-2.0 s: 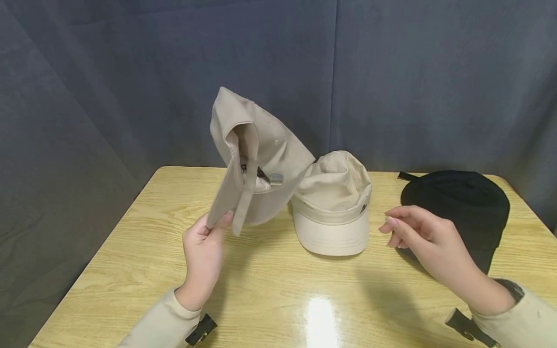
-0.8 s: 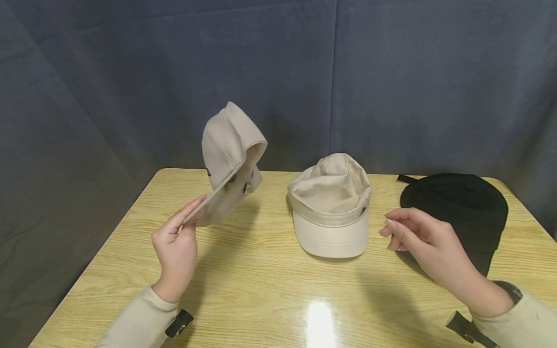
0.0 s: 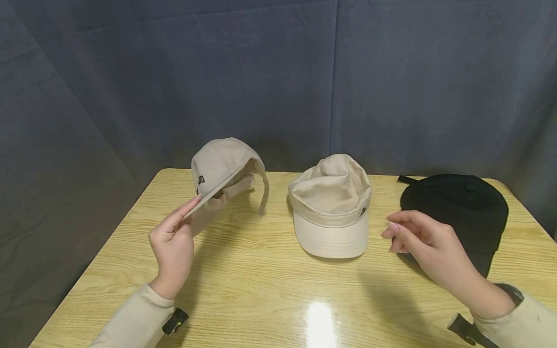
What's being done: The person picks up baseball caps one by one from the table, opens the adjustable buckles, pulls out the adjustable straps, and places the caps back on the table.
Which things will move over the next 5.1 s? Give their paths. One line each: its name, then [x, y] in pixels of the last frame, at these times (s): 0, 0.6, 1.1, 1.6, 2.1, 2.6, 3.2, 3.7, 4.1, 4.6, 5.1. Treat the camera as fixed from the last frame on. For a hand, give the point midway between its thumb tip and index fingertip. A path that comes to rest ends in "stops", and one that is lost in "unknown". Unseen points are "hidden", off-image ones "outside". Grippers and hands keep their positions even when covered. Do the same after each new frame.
grey-beige COLORADO baseball cap: [223, 180] [221, 179] [224, 183] [228, 191] [228, 205] [225, 210] stops
left hand: [198, 206] [201, 206] [212, 211] [220, 218] [229, 229] [229, 239] [241, 232] [244, 228] [246, 227] [249, 228] [252, 225]

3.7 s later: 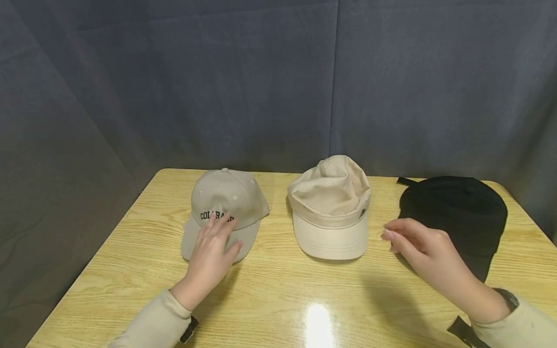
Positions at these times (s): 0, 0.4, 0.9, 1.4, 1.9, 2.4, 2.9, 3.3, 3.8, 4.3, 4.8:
left hand: [243, 229] [246, 228] [248, 228] [252, 226] [254, 225] unknown
right hand: [380, 231] [377, 232] [367, 234] [356, 236] [351, 240] [347, 241] [343, 240] [337, 240] [337, 240] [339, 230] [360, 215]

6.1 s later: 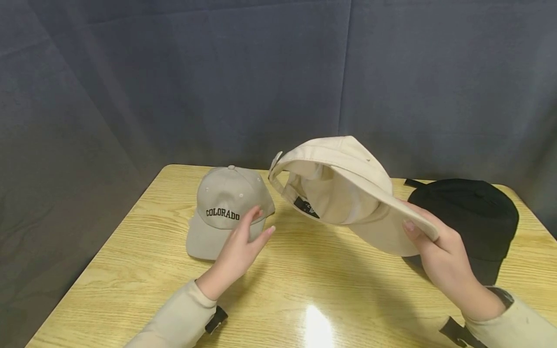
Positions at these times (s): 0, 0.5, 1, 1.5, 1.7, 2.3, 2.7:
cream flat-top cap: [347, 192] [348, 193] [341, 196] [337, 200] [333, 200] [324, 196] [315, 190]
left hand: [267, 214] [270, 212] [278, 211] [285, 214] [288, 214] [275, 208] [262, 204]
right hand: [394, 211] [399, 216] [402, 221] [399, 223] [400, 226] [381, 220] [396, 211]

